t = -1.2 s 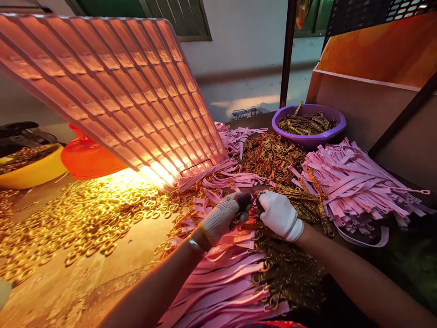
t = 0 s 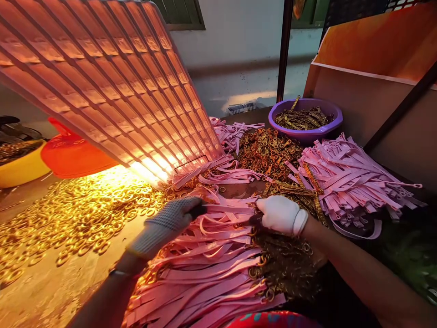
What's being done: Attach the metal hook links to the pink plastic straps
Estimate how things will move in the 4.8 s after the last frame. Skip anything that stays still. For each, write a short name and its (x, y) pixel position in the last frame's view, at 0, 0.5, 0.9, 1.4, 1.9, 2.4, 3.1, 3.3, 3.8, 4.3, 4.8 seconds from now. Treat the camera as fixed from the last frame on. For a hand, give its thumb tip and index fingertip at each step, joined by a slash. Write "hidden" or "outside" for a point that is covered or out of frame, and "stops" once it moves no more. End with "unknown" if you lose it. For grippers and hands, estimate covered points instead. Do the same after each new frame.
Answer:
handful of gold metal rings: hidden (220, 222) (230, 219) (239, 220) (242, 220) (236, 223) (235, 232) stops
gold metal hook link: (260, 209) (271, 210) hidden hidden hidden hidden hidden hidden hidden hidden hidden
gold metal hook link: hidden (277, 183) (250, 198) (251, 202) (254, 196) (253, 196) (253, 196) (255, 195) (252, 201) (254, 201) (246, 203)
left hand: (209, 209)/(209, 210) (214, 191)/(231, 194) (228, 191)/(244, 191) (241, 192)/(247, 192) (247, 197)/(254, 195) (251, 205)/(253, 190) (243, 199)/(247, 198) (243, 203)/(245, 199) (247, 203)/(251, 202) (250, 210)/(248, 210) (237, 202)/(238, 200)
right hand: (259, 216)/(262, 213) (282, 185)/(280, 186) (253, 205)/(238, 192) (257, 211)/(240, 197) (261, 202)/(246, 189) (251, 207)/(239, 195) (248, 211)/(245, 193) (252, 208)/(248, 193) (242, 208)/(250, 199) (247, 209)/(247, 203) (239, 206)/(246, 199)

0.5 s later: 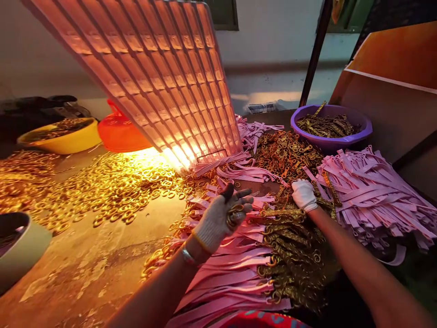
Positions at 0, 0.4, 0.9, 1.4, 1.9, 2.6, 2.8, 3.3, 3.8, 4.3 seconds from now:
handful of gold metal rings: (236, 216) (245, 215) (253, 217) (256, 217) (252, 220) (250, 227) stops
gold metal hook link: (291, 188) (267, 198) (267, 202) (271, 196) (271, 196) (272, 196) (273, 196) (271, 200) (272, 201) (264, 201)
left hand: (233, 185)/(248, 191) (246, 187)/(261, 190) (257, 190)/(263, 191) (263, 196)/(270, 195) (269, 204)/(270, 191) (260, 198)/(264, 197) (260, 201)/(262, 198) (265, 202)/(268, 202) (267, 209)/(264, 209) (255, 199)/(255, 197)
right hand: (296, 190)/(293, 191) (268, 205)/(255, 190) (272, 211)/(257, 195) (277, 203)/(265, 188) (267, 207)/(257, 193) (265, 210)/(264, 192) (269, 208)/(266, 193) (261, 206)/(267, 198) (264, 208)/(264, 202) (258, 203)/(264, 198)

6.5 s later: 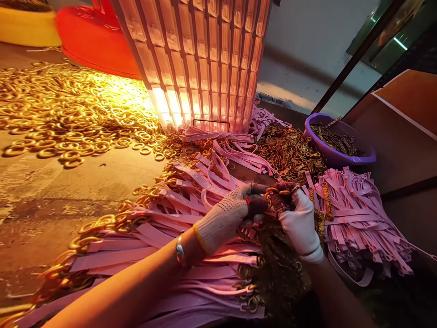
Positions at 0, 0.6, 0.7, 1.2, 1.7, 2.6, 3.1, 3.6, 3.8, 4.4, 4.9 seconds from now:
handful of gold metal rings: (246, 221) (237, 210) (242, 214) (237, 211) (240, 215) (243, 219) hidden hidden hidden (237, 226) hidden
gold metal hook link: (279, 197) (285, 190) (279, 193) (288, 193) (283, 192) (261, 207) (290, 185) (281, 187) (271, 191) (254, 202) (258, 200)
pink plastic strap: hidden hidden hidden hidden hidden (254, 156) (248, 155) (243, 154) (245, 158) (248, 181) (245, 183)
left hand: (271, 205)/(270, 195) (257, 186)/(260, 188) (262, 187)/(263, 192) (253, 186)/(258, 188) (264, 192)/(258, 186) (264, 200)/(261, 189) unknown
right hand: (270, 201)/(271, 193) (279, 190)/(282, 187) (270, 198)/(271, 192) (284, 191)/(286, 195) (277, 204)/(275, 191) (262, 210)/(261, 207) (296, 196)/(292, 192) (286, 198)/(278, 187) (278, 202)/(270, 192) (268, 213)/(261, 210) (269, 211)/(261, 204)

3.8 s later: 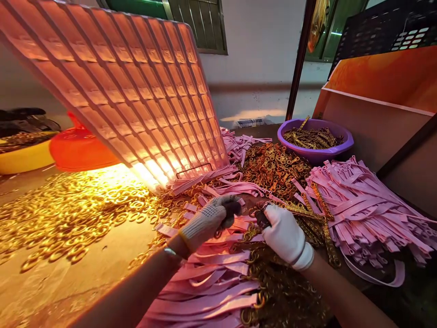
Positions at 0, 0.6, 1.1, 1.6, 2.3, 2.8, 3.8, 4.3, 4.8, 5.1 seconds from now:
handful of gold metal rings: hidden (221, 268) hidden hidden (201, 247) (211, 270) (220, 252) hidden hidden hidden
gold metal hook link: (259, 213) (244, 231) (247, 228) (248, 239) (278, 234) hidden hidden hidden hidden hidden
pink plastic strap: (215, 196) (217, 220) (217, 222) (222, 228) (233, 229) (233, 229) hidden hidden hidden hidden
gold metal hook link: hidden hidden hidden hidden (287, 206) (274, 200) (247, 235) (270, 201) (273, 200) (278, 201)
left hand: (244, 205)/(240, 211) (237, 228)/(226, 244) (242, 240)/(240, 248) (241, 245)/(243, 251) (214, 213)/(230, 222) (232, 229)/(233, 243) (242, 217)/(238, 228) (268, 199)/(266, 194) (265, 200)/(263, 194) (269, 197)/(266, 193)
right hand: (266, 224)/(255, 216) (254, 241)/(249, 239) (255, 238)/(248, 233) (248, 251)/(252, 245) (292, 205)/(289, 207) (279, 211)/(268, 202) (253, 239)/(253, 240) (272, 208)/(270, 209) (274, 204)/(274, 207) (277, 202)/(275, 204)

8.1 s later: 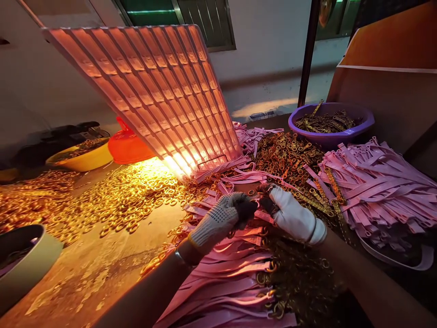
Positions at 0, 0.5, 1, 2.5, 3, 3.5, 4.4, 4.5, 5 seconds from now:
handful of gold metal rings: (236, 228) (246, 214) hidden hidden (200, 222) (233, 229) (229, 239) (229, 240) (247, 213)
gold metal hook link: (265, 196) (262, 204) (283, 183) (254, 217) (283, 203) hidden hidden hidden hidden
pink plastic strap: hidden (247, 175) (239, 176) (229, 201) (236, 207) hidden hidden hidden hidden
gold metal hook link: hidden hidden hidden hidden hidden (296, 194) (257, 213) (253, 217) (266, 198)
left hand: (258, 206)/(250, 217) (264, 193)/(260, 198) (268, 178)/(264, 178) (253, 216)/(250, 221) (215, 197)/(219, 193) (250, 206)/(254, 203) (258, 209)/(255, 210) (255, 213)/(251, 211) (274, 187)/(267, 195)
right hand: (261, 207)/(254, 198) (272, 213)/(269, 210) (291, 193)/(286, 192) (260, 224)/(261, 222) (298, 191)/(300, 192) (300, 195)/(301, 196) (260, 217)/(261, 218) (254, 223)/(256, 225) (274, 201)/(272, 208)

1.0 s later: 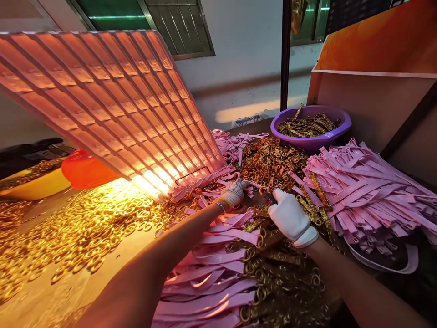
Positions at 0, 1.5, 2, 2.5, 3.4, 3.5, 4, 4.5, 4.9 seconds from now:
handful of gold metal rings: hidden hidden (171, 255) (207, 264) (202, 278) (202, 280) (221, 244) (241, 226) hidden
gold metal hook link: (268, 195) (239, 236) (270, 216) hidden hidden hidden hidden hidden hidden
pink plastic strap: (222, 190) (206, 225) (216, 230) hidden hidden hidden hidden hidden hidden
gold metal hook link: hidden hidden hidden (283, 204) (239, 236) (234, 241) (246, 218) (258, 208) (260, 203)
left hand: (253, 189)/(249, 189) (233, 241)/(231, 246) (190, 222)/(196, 216) (227, 232)/(233, 227) (236, 235)/(235, 234) (232, 240)/(230, 235) (252, 208)/(246, 216) (270, 203)/(264, 208) (267, 188)/(257, 194)
right hand: (276, 206)/(270, 206) (243, 247)/(245, 243) (284, 201)/(287, 201) (287, 205)/(288, 205) (242, 240)/(243, 240) (235, 249)/(237, 249) (254, 222)/(253, 229) (263, 221)/(265, 220) (258, 217)/(263, 212)

